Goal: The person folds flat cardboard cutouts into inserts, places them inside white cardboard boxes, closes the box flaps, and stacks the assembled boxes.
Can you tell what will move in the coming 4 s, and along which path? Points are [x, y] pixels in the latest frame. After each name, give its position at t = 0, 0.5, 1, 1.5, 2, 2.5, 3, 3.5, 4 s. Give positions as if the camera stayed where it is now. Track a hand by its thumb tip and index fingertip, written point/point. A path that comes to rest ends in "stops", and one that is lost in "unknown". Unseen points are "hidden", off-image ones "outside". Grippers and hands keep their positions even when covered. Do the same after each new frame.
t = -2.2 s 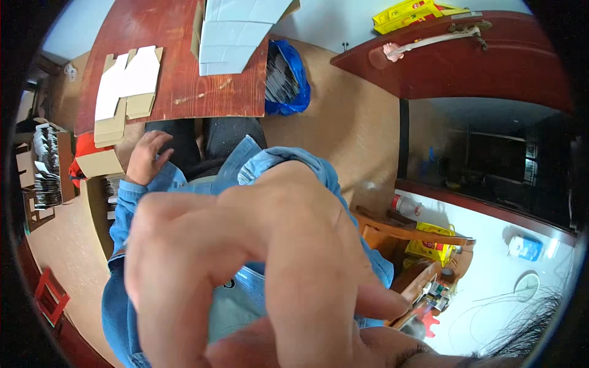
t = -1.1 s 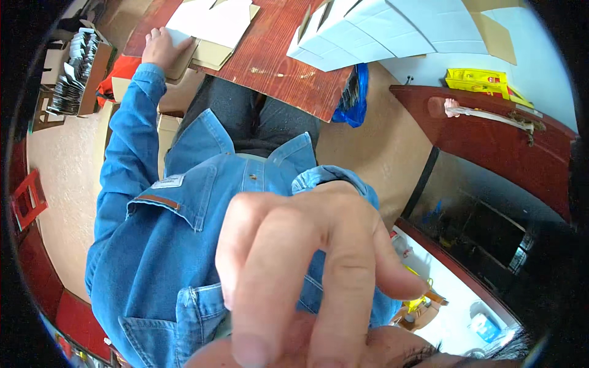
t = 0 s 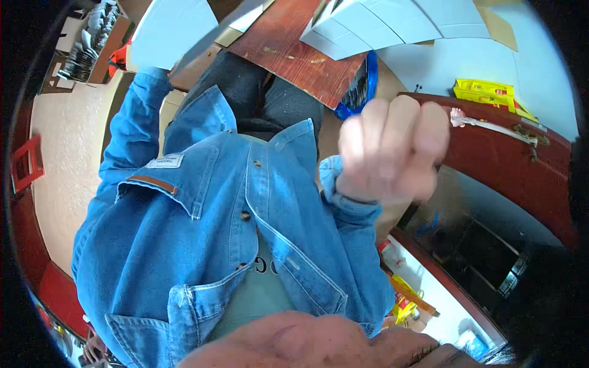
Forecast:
white cardboard box blank: [184, 32] [245, 86] [270, 69] [251, 54] [234, 26] [240, 46] [242, 59] [233, 64] [242, 71]
left hand: [181, 15]/outside [214, 44]/[211, 36] [162, 348]/outside [222, 306]/[258, 315] [261, 61]/[256, 38] [220, 62]/[213, 44] [226, 77]/[224, 53] [240, 75]/[234, 46] [243, 87]/[242, 45]
right hand: [416, 171]/[421, 163] [302, 88]/[300, 67] [315, 71]/[312, 68] [307, 55]/[302, 56] [292, 51]/[287, 47] [300, 54]/[294, 49] [291, 62]/[292, 50] [271, 74]/[279, 59] [263, 73]/[268, 61]

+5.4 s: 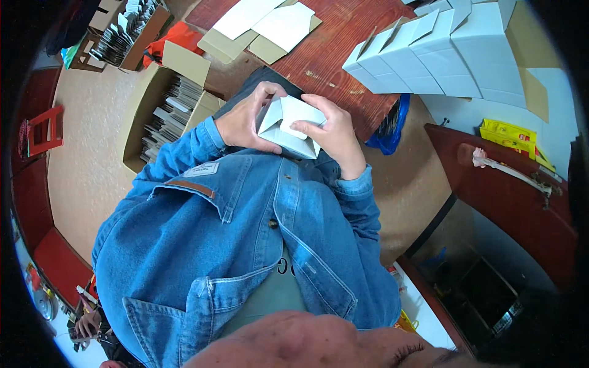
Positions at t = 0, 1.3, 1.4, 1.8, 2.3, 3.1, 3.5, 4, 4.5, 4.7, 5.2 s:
white cardboard box blank: [292, 126] [294, 84] [298, 85] [293, 88] [288, 90] [297, 90] [293, 88] [305, 116] outside outside outside
white cardboard box: [362, 74] [362, 74] [362, 74] [362, 74] [362, 74] [362, 74] [362, 74] [362, 74] [362, 74] [362, 74] [328, 64]
white cardboard box: [442, 55] [442, 55] [442, 55] [442, 55] [451, 56] [409, 37] [412, 32] stops
white cardboard box: [490, 53] [490, 53] [490, 53] [490, 53] [495, 55] [428, 32] stops
left hand: [278, 151]/[283, 93] [255, 87]/[258, 55] [258, 92]/[263, 64] [267, 93]/[263, 63] [255, 81]/[258, 66] [262, 74]/[256, 74] [256, 71]/[255, 73] [263, 91]/[261, 93] outside outside outside
right hand: [299, 123]/[306, 99] [326, 120]/[320, 103] [324, 120]/[319, 106] [306, 127]/[327, 105] [493, 108]/[478, 81] [434, 55]/[414, 48] [411, 83]/[410, 78] [349, 105]/[345, 97] [355, 109]/[348, 105] [360, 113]/[355, 107] [329, 85]/[354, 63]

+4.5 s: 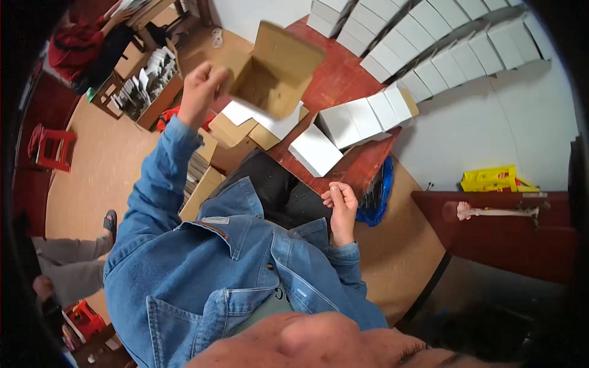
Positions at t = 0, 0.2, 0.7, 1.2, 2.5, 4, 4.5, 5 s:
white cardboard box blank: [270, 81] [302, 53] [309, 71] [304, 72] [304, 72] [301, 71] [299, 86] [299, 81]
white cardboard box: [316, 150] [316, 150] [313, 149] [314, 151] [297, 186] [346, 34] [309, 62] [305, 60]
left hand: [224, 72]/[224, 78] [269, 40]/[265, 46] [282, 61]/[276, 61] [295, 168]/[315, 131] [288, 190]/[288, 158] [278, 59]/[276, 61] stops
right hand: [335, 187]/[330, 184] [340, 190]/[336, 186] [314, 168]/[334, 147] [311, 171]/[332, 146] [311, 196]/[320, 183] [338, 64]/[341, 60] [318, 73]/[318, 69] [312, 69]/[313, 69]

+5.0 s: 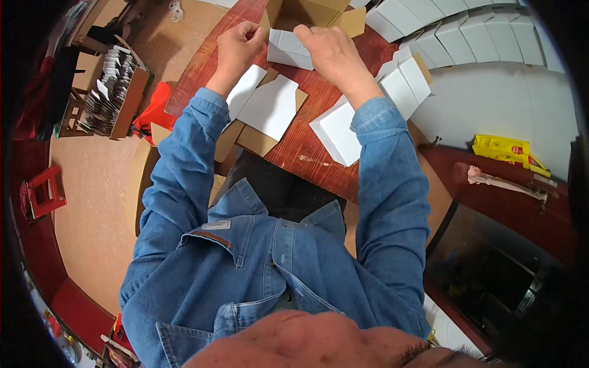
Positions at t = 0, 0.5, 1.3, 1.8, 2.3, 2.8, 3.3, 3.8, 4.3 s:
white cardboard box: [296, 33] [307, 34] [307, 34] [307, 34] [302, 38] [302, 43] [303, 42] [303, 40] [296, 39]
white cardboard box: [335, 136] [335, 136] [311, 165] [323, 116] outside [305, 8] [304, 7] [314, 9] [294, 5]
left hand: [261, 33]/[259, 35] [256, 42]/[251, 44] [293, 179]/[289, 151] [291, 156]/[288, 89] [274, 5]/outside [268, 7]/[270, 12] [271, 6]/[270, 10] [257, 27]/[257, 20] [314, 55]/[256, 25]
right hand: [307, 43]/[309, 42] [375, 54]/[384, 24] [324, 188]/[331, 172] [341, 158]/[354, 142] [367, 13]/[376, 11] [320, 7]/[326, 6] [320, 3]/outside [415, 93]/[423, 72] [389, 173]/[393, 162]

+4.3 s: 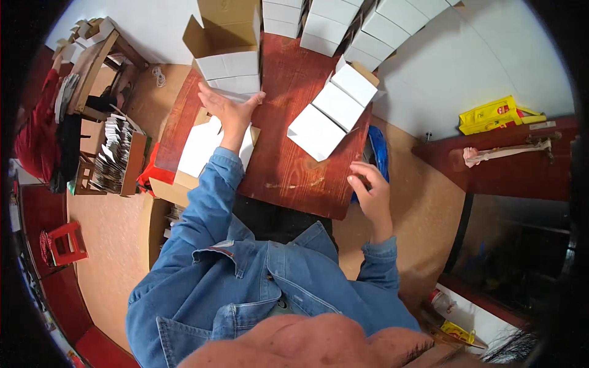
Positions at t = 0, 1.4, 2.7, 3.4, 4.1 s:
white cardboard box blank: [236, 97] [228, 46] stops
white cardboard box: [234, 85] [223, 33] hidden hidden [223, 30]
white cardboard box: [228, 55] [219, 16] hidden hidden [196, 10]
white cardboard box: [316, 132] [316, 132] [293, 163] [281, 191] [264, 147]
left hand: [261, 92]/[204, 82] [244, 47]/[206, 43] [278, 183]/[273, 143] [264, 217]/[262, 177] [238, 165]/[231, 158]
right hand: [353, 178]/[353, 166] [332, 210]/[330, 203] [301, 191]/[327, 162] [304, 196]/[307, 182] [293, 169]/[302, 153]

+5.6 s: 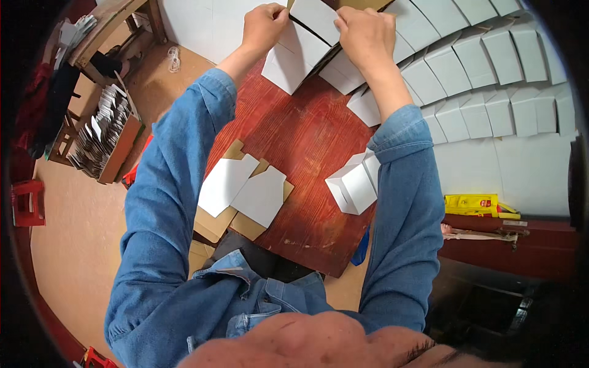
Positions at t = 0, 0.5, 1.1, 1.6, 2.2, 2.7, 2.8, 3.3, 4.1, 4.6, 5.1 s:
white cardboard box: [351, 187] [351, 187] [351, 187] [334, 204] [339, 190] [339, 190] [339, 190] [339, 190] [337, 189] [499, 17] outside
white cardboard box: [372, 168] [372, 168] [377, 169] [383, 191] outside outside outside [338, 7] outside outside outside
left hand: [285, 17]/[284, 21] [277, 28]/[276, 30] [340, 191]/[328, 166] [312, 211]/[310, 181] [290, 89]/[286, 75] outside outside outside [278, 149]/[283, 146] [276, 104]/[280, 101] [260, 143]/[264, 141]
right hand: [339, 22]/[342, 20] [367, 30]/[371, 29] [382, 178]/[386, 174] [382, 202]/[384, 196] [451, 10]/[452, 5] outside outside/[373, 1] outside [345, 205]/[351, 191] [496, 25]/[495, 18] outside

